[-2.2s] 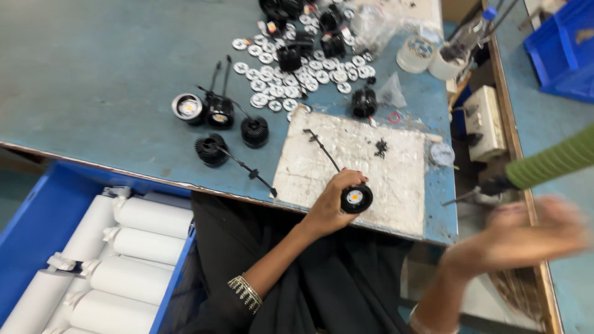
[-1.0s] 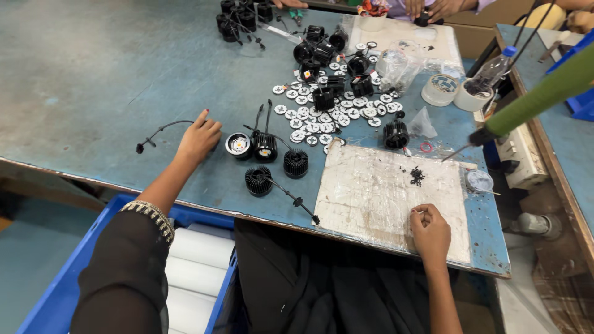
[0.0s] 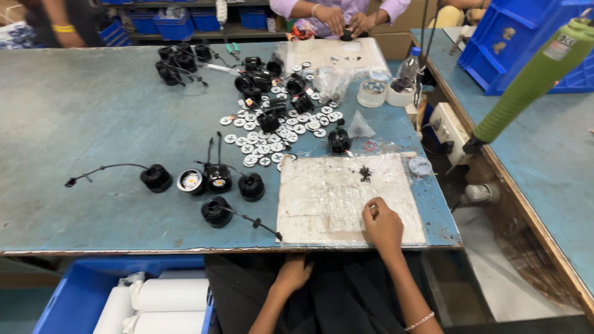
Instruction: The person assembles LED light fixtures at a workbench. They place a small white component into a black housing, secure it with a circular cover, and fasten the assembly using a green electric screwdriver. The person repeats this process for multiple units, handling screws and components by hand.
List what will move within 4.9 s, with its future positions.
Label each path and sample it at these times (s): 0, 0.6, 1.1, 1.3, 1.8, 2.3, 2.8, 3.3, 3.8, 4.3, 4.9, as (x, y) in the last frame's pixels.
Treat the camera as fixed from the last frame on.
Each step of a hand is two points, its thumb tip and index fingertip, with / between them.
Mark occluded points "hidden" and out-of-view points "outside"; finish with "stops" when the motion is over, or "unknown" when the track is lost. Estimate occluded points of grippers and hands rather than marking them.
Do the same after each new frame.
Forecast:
black finned housing with wired white chip: (277, 109) (277, 109) (277, 109) (277, 109) (277, 109) (277, 109) (277, 109) (271, 108) (281, 107) (346, 216) (342, 224)
right hand: (366, 208)/(369, 207) (361, 206)/(364, 206) (357, 203)/(361, 203) (363, 206)/(367, 206) (364, 211)/(368, 211) (364, 208)/(368, 209) (361, 210)/(365, 210) (361, 211)/(365, 213) (364, 205)/(362, 204) (358, 235)/(353, 244) (360, 253)/(364, 262)

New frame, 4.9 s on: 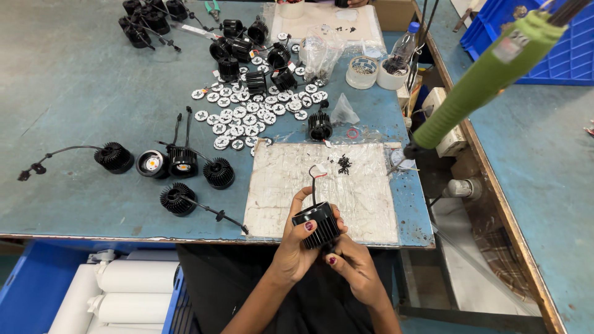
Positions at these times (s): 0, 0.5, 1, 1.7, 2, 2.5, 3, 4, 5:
black finned housing with wired white chip: (316, 225) (314, 227) (308, 228) (328, 242) (326, 249) (303, 229) (299, 219) (316, 236) (306, 228)
left hand: (314, 223)/(313, 188) (309, 233)/(318, 183) (298, 227)/(310, 184) (338, 276)/(338, 223) (340, 278)/(339, 230) (318, 247)/(317, 222) (315, 232)/(309, 215) (328, 255)/(321, 218) (322, 243)/(310, 214)
right hand: (332, 258)/(337, 265) (341, 262)/(329, 242) (327, 266)/(325, 274) (333, 267)/(334, 245) (334, 268)/(335, 249) (329, 272)/(324, 257) (326, 268)/(323, 264) (329, 252)/(331, 237) (319, 288)/(309, 285)

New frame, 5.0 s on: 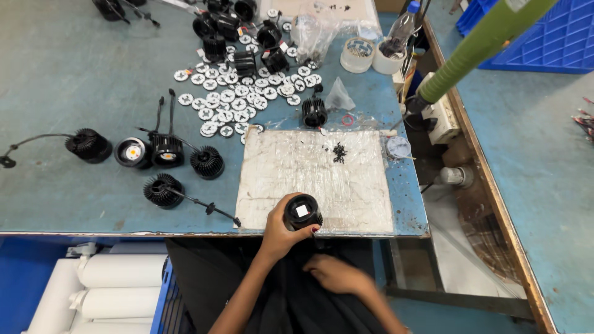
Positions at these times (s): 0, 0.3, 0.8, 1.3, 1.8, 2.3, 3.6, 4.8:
black finned housing with wired white chip: (303, 213) (309, 215) (308, 211) (311, 209) (310, 212) (310, 217) (308, 208) (315, 221)
left hand: (320, 229)/(307, 200) (324, 230)/(310, 202) (324, 226)/(311, 200) (327, 222)/(314, 200) (327, 224)/(314, 202) (328, 228)/(314, 206) (323, 223)/(307, 194) (328, 241)/(315, 201)
right hand: (314, 272)/(304, 270) (276, 247)/(270, 240) (260, 243)/(256, 233) (256, 249)/(255, 236) (256, 235)/(257, 218) (286, 213)/(275, 200) (266, 261)/(268, 246) (327, 236)/(325, 221)

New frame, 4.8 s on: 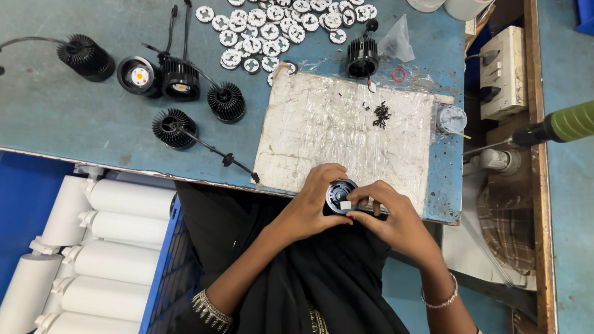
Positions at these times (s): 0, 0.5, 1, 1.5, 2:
left hand: (351, 222)/(346, 175) (335, 203)/(345, 186) (338, 203)/(336, 195) (339, 205)/(336, 195) (348, 210)/(339, 178)
right hand: (351, 217)/(351, 198) (353, 200)/(360, 194) (353, 204)/(353, 191) (355, 202)/(357, 192) (335, 210)/(352, 180)

